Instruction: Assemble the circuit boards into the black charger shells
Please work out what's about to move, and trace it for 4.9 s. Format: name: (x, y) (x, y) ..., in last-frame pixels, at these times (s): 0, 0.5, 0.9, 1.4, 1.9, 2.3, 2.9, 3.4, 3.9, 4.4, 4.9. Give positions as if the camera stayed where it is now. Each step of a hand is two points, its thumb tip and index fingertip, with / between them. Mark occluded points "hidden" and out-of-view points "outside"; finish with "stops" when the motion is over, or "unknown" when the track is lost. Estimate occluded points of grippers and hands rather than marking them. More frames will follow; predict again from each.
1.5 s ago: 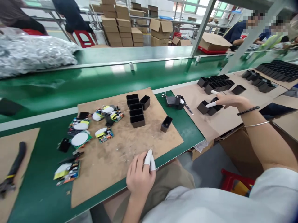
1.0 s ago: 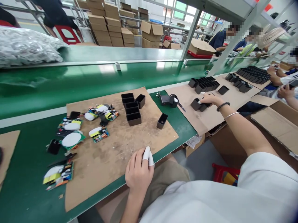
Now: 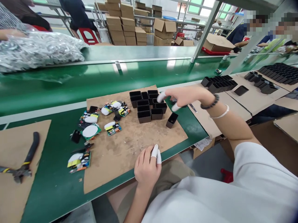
black charger shell: (172, 120) (162, 127) (160, 123) (160, 124) (160, 124) (163, 131) (165, 131) (167, 135) (166, 136) (166, 136) (164, 138)
circuit board with black plug cap: (113, 128) (113, 128) (113, 127) (139, 137) (191, 131) (185, 133) (185, 130) (178, 135) (177, 136) (175, 136) (170, 138)
left hand: (155, 152)/(158, 146) (140, 144)/(135, 133) (114, 133)/(108, 118) (131, 149)/(137, 130) (162, 135)/(149, 118) (168, 132)/(155, 129) (165, 142)/(159, 120) (169, 142)/(170, 125) (166, 144)/(169, 125) (166, 144)/(169, 125) (163, 144)/(166, 127)
right hand: (173, 110)/(158, 104) (163, 131)/(157, 120) (156, 130)/(153, 118) (130, 151)/(131, 133) (194, 125)/(178, 127) (189, 134)/(181, 130) (188, 134)/(182, 127) (180, 143)/(183, 127) (179, 145)/(180, 128) (178, 143)/(177, 128) (175, 145)/(174, 131)

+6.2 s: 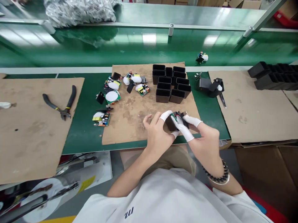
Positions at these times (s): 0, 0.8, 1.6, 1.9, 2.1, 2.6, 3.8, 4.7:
black charger shell: (172, 123) (169, 121) (167, 127) (165, 128) (164, 129) (161, 125) hidden (145, 52)
circuit board with black plug cap: (177, 120) hidden hidden hidden hidden hidden hidden (145, 45)
circuit board with black plug cap: (202, 58) (202, 58) (202, 58) (202, 58) (202, 58) (202, 58) (202, 58) (179, 113)
left hand: (173, 129)/(172, 113) (167, 127)/(166, 112) (173, 133)/(164, 115) (175, 132)/(163, 120) (176, 133)/(163, 125) (180, 125)/(151, 132) (156, 121)/(161, 118) (154, 117)/(157, 112)
right hand: (181, 125)/(179, 116) (171, 124)/(170, 118) (171, 126)/(176, 124) (176, 124)/(174, 126) (177, 120)/(177, 121) (166, 126)/(172, 135) (149, 49)/(142, 46) (189, 114)/(183, 115)

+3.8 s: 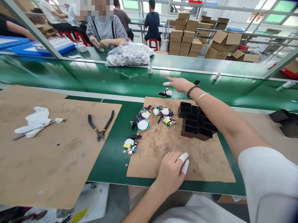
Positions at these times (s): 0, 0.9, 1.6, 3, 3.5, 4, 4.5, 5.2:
black charger shell: (189, 131) (189, 131) (184, 146) (211, 173) (212, 176) (210, 175) (200, 174) (198, 178)
circuit board with black plug cap: (168, 93) (206, 153) (210, 154) (238, 182) (239, 190) (233, 189) (209, 180) (199, 177)
left hand: (185, 160)/(189, 157) (181, 153)/(185, 149) (186, 157)/(180, 146) (231, 192)/(227, 160) (231, 192)/(234, 167) (227, 190)/(233, 168) (212, 189)/(210, 164) (209, 205)/(198, 169)
right hand: (176, 89)/(171, 86) (219, 157)/(212, 157) (220, 156)/(212, 154) (236, 193)/(248, 173) (242, 201)/(265, 194) (236, 193)/(253, 189) (214, 190)/(212, 172) (204, 195)/(198, 160)

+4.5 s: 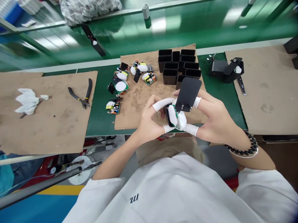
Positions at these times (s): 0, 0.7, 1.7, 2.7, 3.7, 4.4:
black charger shell: (169, 115) (166, 119) (168, 123) (177, 100) (168, 115) (156, 117)
circuit board with black plug cap: (175, 116) (169, 119) (175, 122) (189, 102) hidden (168, 116)
left hand: (179, 124)/(176, 102) (176, 136)/(173, 113) (179, 135)/(178, 113) (157, 120)/(151, 107) (174, 122)/(169, 103) (158, 112)/(166, 116)
right hand: (176, 122)/(170, 105) (171, 129)/(163, 100) (178, 111)/(179, 110) (177, 111)/(175, 104) (170, 116)/(176, 106) (179, 109)/(181, 117)

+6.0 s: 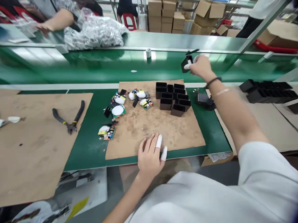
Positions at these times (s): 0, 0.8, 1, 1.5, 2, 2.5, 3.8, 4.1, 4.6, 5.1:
black charger shell: (187, 65) (167, 70) stops
black charger shell: (178, 110) (156, 134) (152, 143) (149, 139) (146, 138) (148, 139) (159, 143) stops
circuit board with black plug cap: (146, 103) (146, 103) (146, 103) (147, 112) (151, 123) (154, 125) (170, 146) (171, 148) (167, 151) (164, 149)
left hand: (162, 149)/(164, 135) (162, 151)/(143, 122) (162, 156)/(155, 134) (159, 155)/(151, 132) (158, 151)/(147, 130) (161, 155)/(148, 130) (177, 157)/(166, 133) (178, 159)/(166, 135) (180, 165)/(166, 136) (176, 162)/(166, 136)
right hand: (183, 68)/(186, 69) (155, 123)/(152, 130) (140, 129)/(140, 124) (149, 110)/(148, 109) (154, 124)/(151, 120) (155, 135)/(154, 122) (167, 160)/(172, 140) (169, 160)/(172, 142) (169, 160)/(171, 145) (167, 160)/(167, 144)

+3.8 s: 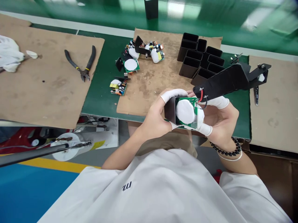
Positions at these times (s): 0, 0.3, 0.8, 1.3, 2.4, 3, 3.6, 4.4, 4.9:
black charger shell: (171, 110) (172, 112) (170, 112) (170, 112) (168, 114) (168, 112) (172, 124) (176, 127) (169, 118)
circuit board with black plug cap: (188, 112) (188, 114) (184, 115) (180, 113) (178, 115) (177, 113) (174, 120) (180, 122) (178, 116)
left hand: (193, 125)/(187, 95) (194, 127)/(188, 97) (196, 132)/(186, 98) (191, 129)/(185, 99) (189, 125)/(181, 100) (186, 125)/(182, 99) (178, 154)/(188, 122) (188, 151)/(187, 124) (183, 128)/(183, 105)
right hand: (182, 123)/(193, 105) (184, 124)/(194, 106) (183, 126)/(195, 106) (180, 125)/(190, 104) (178, 124)/(185, 108) (175, 124)/(184, 107) (189, 110)/(191, 91) (191, 114)/(185, 102) (190, 122)/(192, 101)

